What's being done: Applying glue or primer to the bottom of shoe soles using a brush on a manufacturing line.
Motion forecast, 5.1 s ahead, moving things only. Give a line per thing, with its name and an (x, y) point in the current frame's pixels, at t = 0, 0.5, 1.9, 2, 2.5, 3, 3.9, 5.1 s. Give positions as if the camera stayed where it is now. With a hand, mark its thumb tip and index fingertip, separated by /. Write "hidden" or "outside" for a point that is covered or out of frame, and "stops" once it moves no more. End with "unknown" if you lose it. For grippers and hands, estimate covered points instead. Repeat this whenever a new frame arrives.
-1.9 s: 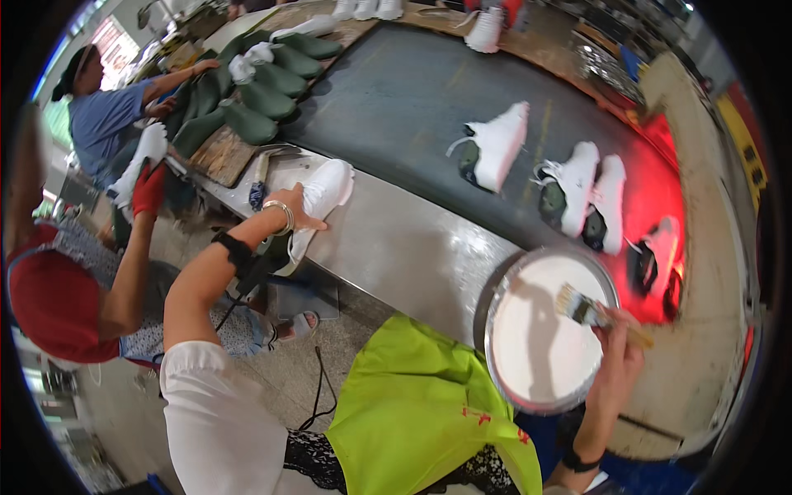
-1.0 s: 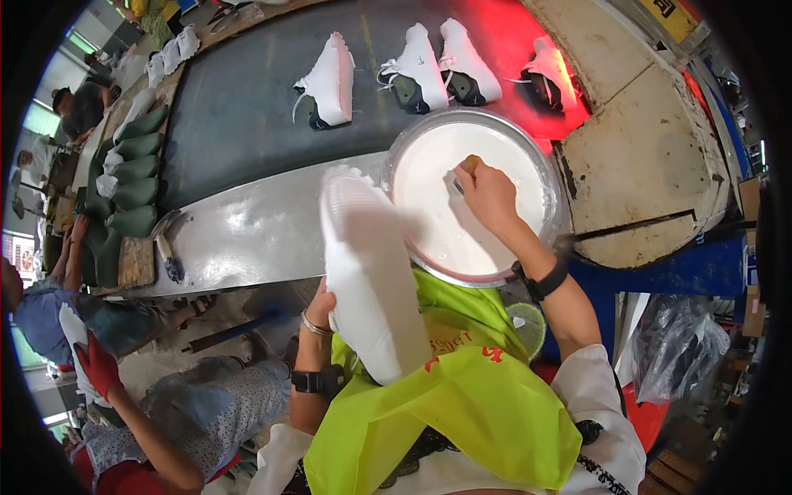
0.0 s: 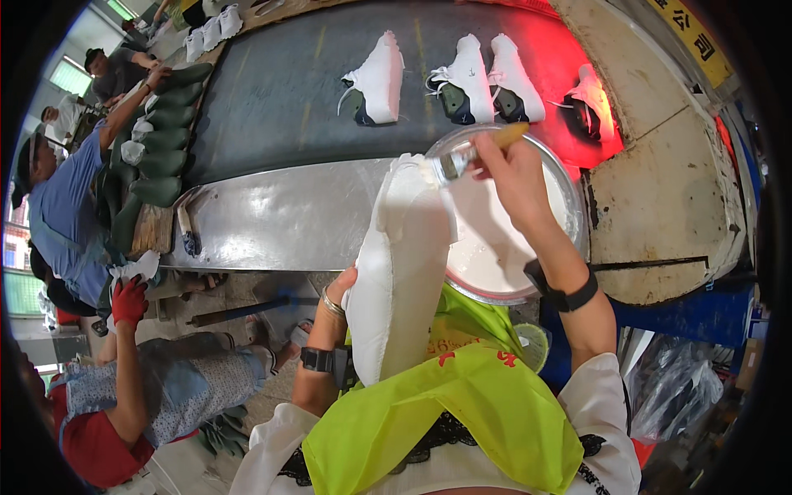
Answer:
wooden-handled glue brush: (473, 153) (436, 200) (499, 184) (510, 178) (486, 220) (447, 166) (409, 173) (537, 174)
white sneaker on green last: (401, 270) (382, 271) (383, 268) (389, 267) (397, 269) (402, 270) (379, 279) (376, 83)
left hand: (343, 269)/(381, 266) (337, 273)/(365, 270) (325, 271)/(361, 276) (343, 271)/(369, 275) (346, 270)/(377, 261) (352, 269)/(382, 263) (324, 277)/(358, 276) (330, 88)/(305, 82)
right hand: (478, 136)/(470, 148) (433, 208)/(428, 192) (501, 181)/(501, 179) (516, 176)/(511, 170) (487, 216)/(483, 211) (443, 166)/(440, 158) (415, 190)/(406, 181) (554, 161)/(544, 164)

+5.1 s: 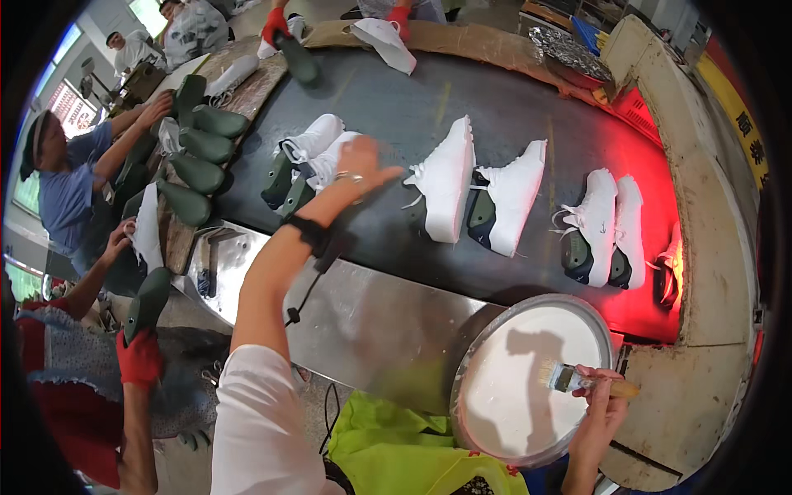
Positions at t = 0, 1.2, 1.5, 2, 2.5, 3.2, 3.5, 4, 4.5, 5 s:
wooden-handled glue brush: (587, 382) (581, 458) (556, 472) (567, 434) (537, 362) (506, 394) (526, 384) (469, 453) (538, 367) (518, 383)
white sneaker on green last: (322, 173) (312, 195) (305, 293) (318, 303) (370, 395) (429, 413) (428, 411) (427, 410) (432, 418) (431, 411)
left hand: (399, 167)/(373, 147) (298, 175)/(274, 192) (276, 276)/(268, 290) (289, 294)/(315, 293) (337, 404)/(366, 402) (394, 392)/(422, 395) (391, 390)/(420, 391) (387, 383)/(422, 386) (392, 387)/(424, 390) (386, 383)/(415, 385)
right hand: (608, 378)/(598, 372) (603, 456)/(591, 447) (577, 473)/(568, 460) (584, 433)/(577, 422) (540, 360)/(543, 355) (519, 391)/(503, 376) (534, 383)/(525, 371) (476, 443)/(476, 432) (559, 359)/(544, 346) (517, 386)/(515, 374)

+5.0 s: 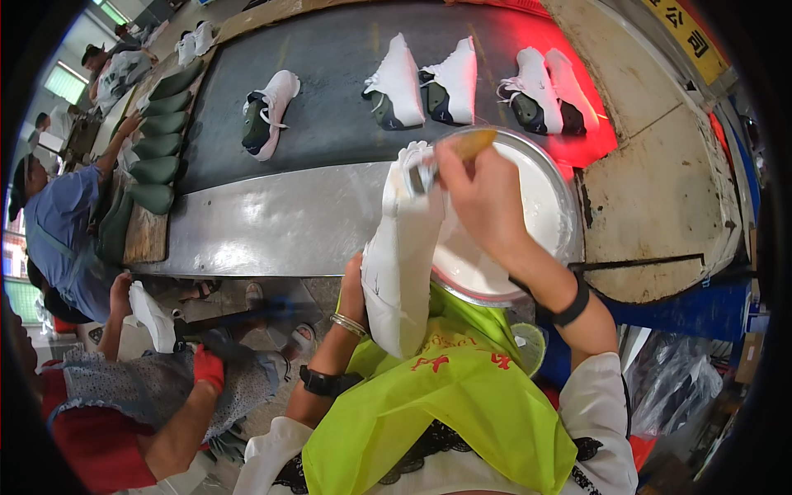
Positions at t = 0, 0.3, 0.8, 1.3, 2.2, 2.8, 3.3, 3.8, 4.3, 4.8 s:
wooden-handled glue brush: (445, 158) (444, 134) (430, 153) (498, 187) (478, 158) (423, 135) (446, 158) (545, 172) (541, 164) (558, 191)
white sneaker on green last: (403, 251) (404, 250) (391, 266) (350, 254) (377, 247) (383, 252) (367, 214) (384, 96) (382, 81) (382, 81)
white sneaker on green last: (269, 114) (269, 114) (269, 114) (269, 114) (269, 114) (269, 114) (269, 114) (269, 114) (286, 80) (254, 121)
left hand: (361, 252)/(390, 251) (362, 251)/(391, 249) (354, 264)/(382, 263) (349, 276)/(377, 267) (348, 256)/(379, 248) (358, 256)/(381, 254) (331, 214)/(363, 211) (354, 90)/(347, 111) (303, 111)/(264, 89) (260, 123)/(275, 140)
right hand: (440, 152)/(443, 158) (441, 121)/(443, 139) (447, 131)/(438, 143) (503, 179)/(499, 179) (484, 158)/(477, 148) (422, 149)/(417, 138) (446, 154)/(439, 147) (552, 180)/(544, 172) (553, 180)/(543, 166) (567, 205)/(559, 193)

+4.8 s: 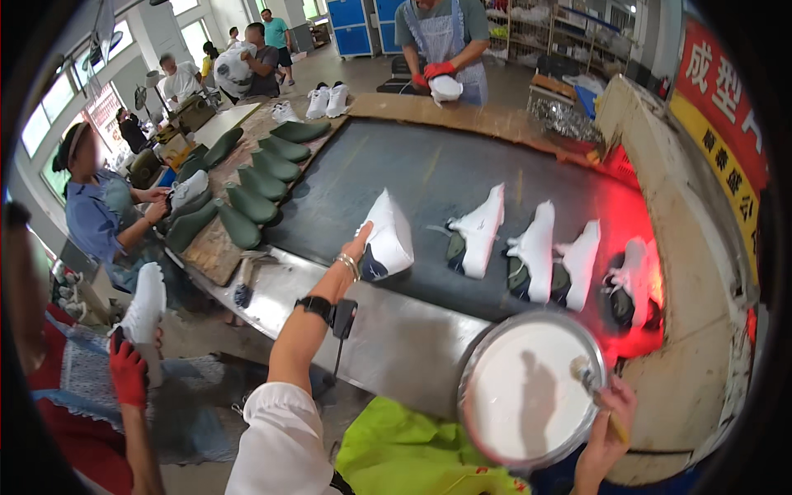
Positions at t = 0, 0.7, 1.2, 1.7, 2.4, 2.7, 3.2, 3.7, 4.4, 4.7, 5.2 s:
wooden-handled glue brush: (600, 398) (539, 374) (566, 372) (554, 361) (518, 399) (545, 355) (557, 359) (521, 369) (522, 382) (506, 365) (562, 382)
white sneaker on green last: (386, 238) (425, 415) (463, 421) (464, 422) (463, 419) (470, 427) (461, 422) (439, 411) (436, 413) (430, 406) (454, 265)
left hand: (376, 223)/(379, 242) (377, 392)/(406, 394) (414, 390)/(441, 397) (420, 391)/(445, 400) (427, 380)/(452, 392) (432, 387)/(457, 397) (417, 389)/(440, 396) (406, 384)/(428, 386) (399, 382)/(423, 385) (392, 375)/(422, 378) (428, 235)/(438, 251)
right hand: (602, 411)/(600, 400) (542, 370)/(540, 368) (569, 372)/(566, 366) (561, 357)/(549, 357) (519, 400)/(515, 391) (556, 349)/(540, 355) (568, 350)/(552, 355) (517, 382)/(517, 367) (526, 377)/(517, 376) (502, 380)/(502, 370) (564, 386)/(564, 375)

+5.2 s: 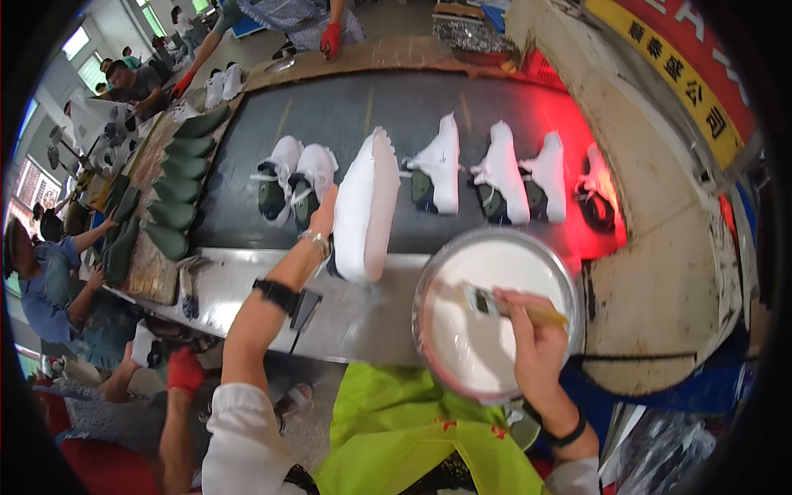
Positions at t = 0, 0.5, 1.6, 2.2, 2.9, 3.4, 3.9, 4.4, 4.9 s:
wooden-handled glue brush: (510, 307) (523, 290) (538, 353) (518, 312) (484, 284) (541, 300) (533, 297) (478, 304) (490, 304)
white sneaker on green last: (365, 208) (407, 169) stops
white sneaker on green last: (311, 182) (311, 182) (326, 297) (306, 322) (397, 356) (403, 356) (410, 356) (416, 356) (411, 350)
left hand: (334, 186)/(352, 197) (368, 160)/(351, 163) (298, 291)/(305, 303) (312, 294)/(334, 290) (361, 368)/(386, 363) unknown
right hand: (513, 311)/(509, 299) (536, 286)/(529, 279) (558, 346)/(545, 337) (533, 303)/(526, 299) (486, 283)/(476, 268) (553, 295)/(544, 286) (533, 294)/(528, 289) (490, 295)/(478, 288) (487, 317)/(483, 304)

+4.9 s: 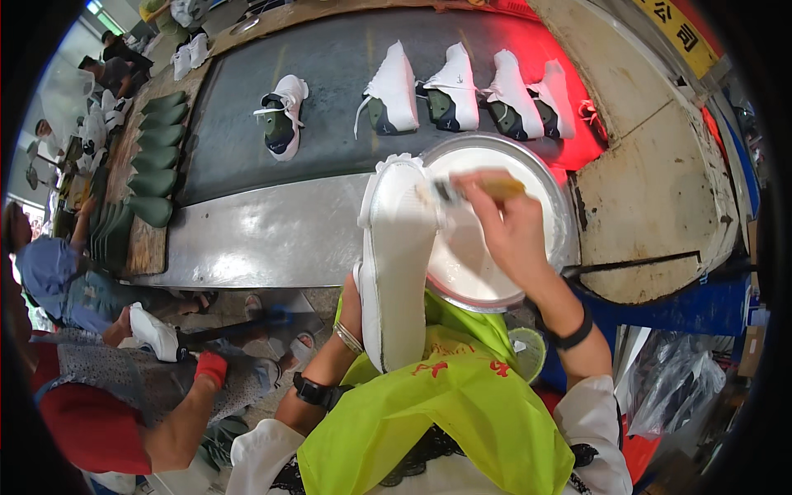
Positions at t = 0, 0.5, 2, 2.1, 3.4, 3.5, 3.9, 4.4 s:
wooden-handled glue brush: (468, 189) (489, 207) (427, 171) (431, 155) (451, 199) (426, 164) (395, 209) (416, 239)
white sneaker on green last: (397, 262) (380, 256) (400, 254) (399, 254) (366, 255) (375, 258) (382, 266) (355, 224)
left hand: (359, 264)/(398, 263) (348, 257)/(379, 255) (362, 252)/(395, 251) (361, 251)/(393, 252) (336, 253)/(368, 250) (342, 258)/(373, 256) (340, 264)/(374, 263) (321, 225)/(350, 220)
right hand: (466, 202)/(461, 191) (492, 212)/(485, 207) (438, 140)/(431, 152) (435, 137)/(429, 150) (450, 193)/(438, 192) (430, 174)/(422, 155) (391, 216)/(393, 201) (417, 244)/(410, 235)

